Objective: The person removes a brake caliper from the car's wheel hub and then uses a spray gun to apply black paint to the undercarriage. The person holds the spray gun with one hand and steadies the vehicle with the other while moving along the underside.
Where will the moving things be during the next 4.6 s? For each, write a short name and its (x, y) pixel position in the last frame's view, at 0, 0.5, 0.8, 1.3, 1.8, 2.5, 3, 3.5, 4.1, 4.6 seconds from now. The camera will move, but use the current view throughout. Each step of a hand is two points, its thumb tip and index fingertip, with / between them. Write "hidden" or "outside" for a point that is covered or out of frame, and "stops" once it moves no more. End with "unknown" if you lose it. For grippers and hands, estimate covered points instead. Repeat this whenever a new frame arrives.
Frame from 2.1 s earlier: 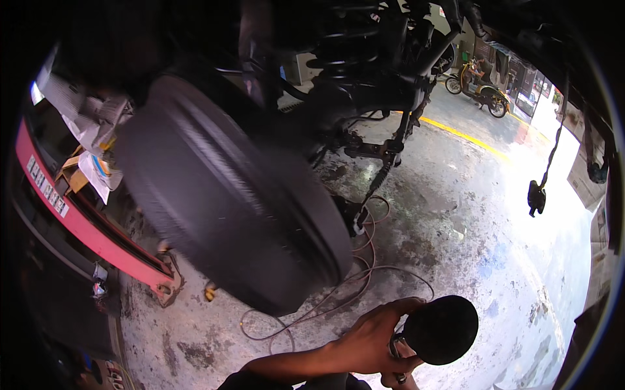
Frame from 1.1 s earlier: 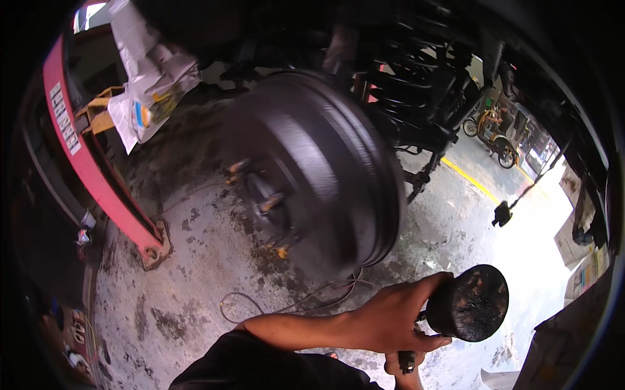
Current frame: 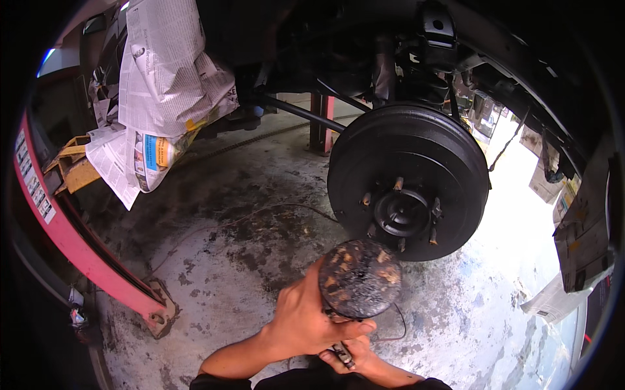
paint spray gun with black cup and air hose: (357, 291) (343, 222) (351, 167) (310, 31) outside outside outside outside outside (273, 3)
left hand: (375, 331)/(332, 253) (365, 249)/(316, 176) (366, 183)/(337, 125) outside unknown
right hand: (316, 352)/(329, 335) (314, 308)/(328, 271) (308, 265)/(334, 228) (231, 67)/(288, 77) outside outside outside outside outside (246, 25)/(276, 6)

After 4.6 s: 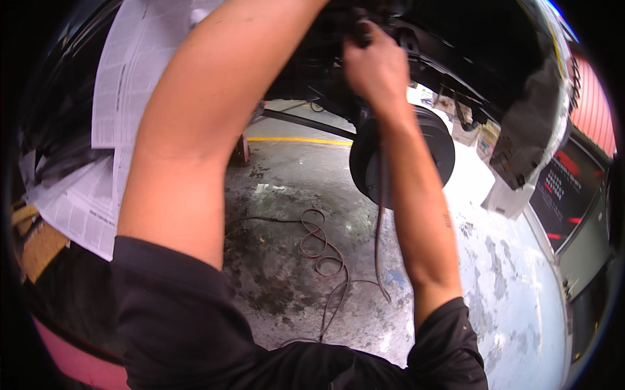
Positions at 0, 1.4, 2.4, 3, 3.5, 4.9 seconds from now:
paint spray gun with black cup and air hose: (359, 27) (283, 48) (284, 40) (290, 41) (363, 55) (427, 44)
left hand: outside outside outside outside (424, 20)/(406, 14) outside
right hand: (347, 39)/(359, 30) (258, 84)/(281, 87) (270, 76)/(288, 76) (278, 80)/(299, 72) (357, 86)/(354, 83) outside/(403, 17)

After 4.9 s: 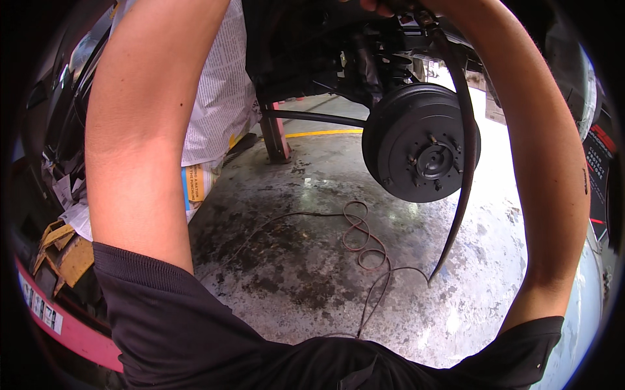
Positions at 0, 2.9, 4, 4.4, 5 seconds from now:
paint spray gun with black cup and air hose: (402, 8) (391, 98) (337, 224) (343, 228) (351, 222)
right hand: outside (344, 45)/(363, 66) (335, 276)/(334, 248) (348, 285)/(347, 251) (355, 279)/(355, 246)

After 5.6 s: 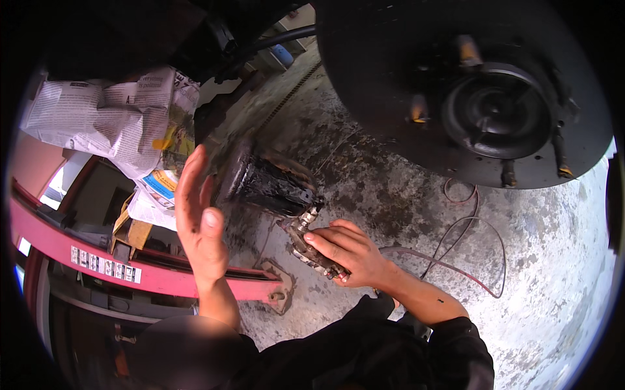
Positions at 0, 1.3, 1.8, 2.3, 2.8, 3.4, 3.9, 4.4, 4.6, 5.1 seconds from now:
paint spray gun with black cup and air hose: (291, 210) (346, 158) (366, 143) (357, 135) (331, 140) (286, 131) (281, 108) (288, 81) (276, 89) (266, 112)
left hand: (213, 208)/(197, 154) (307, 146)/(292, 125) (217, 196)/(224, 201) (225, 243)/(220, 244) (247, 195)/(262, 181) (265, 177)/(269, 177) (286, 172)/(289, 175) (267, 129)/(270, 129) (253, 111)/(251, 106) (260, 109)/(257, 103)
right hand: (327, 262)/(306, 235) (354, 184)/(354, 165) (375, 167)/(372, 147) (367, 154)/(361, 135) (341, 162)/(338, 142) (293, 147)/(292, 134) (285, 118)/(284, 109) (291, 97)/(294, 91) (278, 106)/(280, 100) (274, 128)/(275, 118)

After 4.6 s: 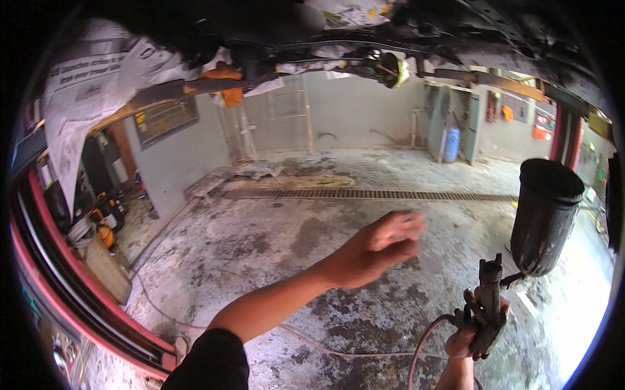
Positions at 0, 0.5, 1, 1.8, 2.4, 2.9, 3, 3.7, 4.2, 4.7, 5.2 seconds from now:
paint spray gun with black cup and air hose: (516, 265) (420, 271) (369, 277) (306, 215) (268, 149) (309, 152) (317, 152) (307, 127) (261, 128) (244, 138) (242, 141)
left hand: (412, 251)/(418, 216) (433, 270)/(435, 224) (377, 269)/(390, 248) (263, 164)/(275, 126) (169, 102)/(150, 88) (150, 106)/(140, 89) (150, 105)/(138, 89) (156, 104)/(148, 85) (168, 104)/(158, 84) (175, 101)/(161, 81) (177, 107)/(158, 87)
right hand: (472, 323)/(481, 293) (386, 306)/(414, 297) (347, 300)/(367, 294) (291, 245)/(307, 234) (264, 178)/(274, 163) (298, 178)/(311, 164) (307, 177)/(320, 163) (295, 148)/(309, 132) (254, 141)/(266, 127) (239, 153)/(250, 140) (238, 156)/(246, 145)

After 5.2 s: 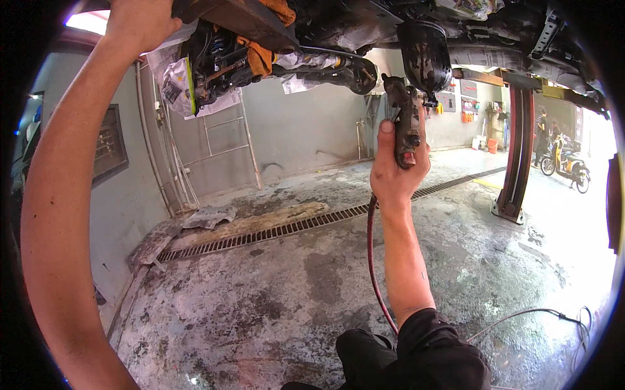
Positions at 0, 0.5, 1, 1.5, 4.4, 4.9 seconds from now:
paint spray gun with black cup and air hose: (412, 93) (403, 84) (403, 88) (422, 99) (392, 120) (398, 115)
right hand: (382, 126)/(413, 102) (375, 120)/(402, 94) (375, 125)/(402, 97) (394, 129)/(420, 108) (386, 137)/(388, 127) (393, 133)/(394, 123)

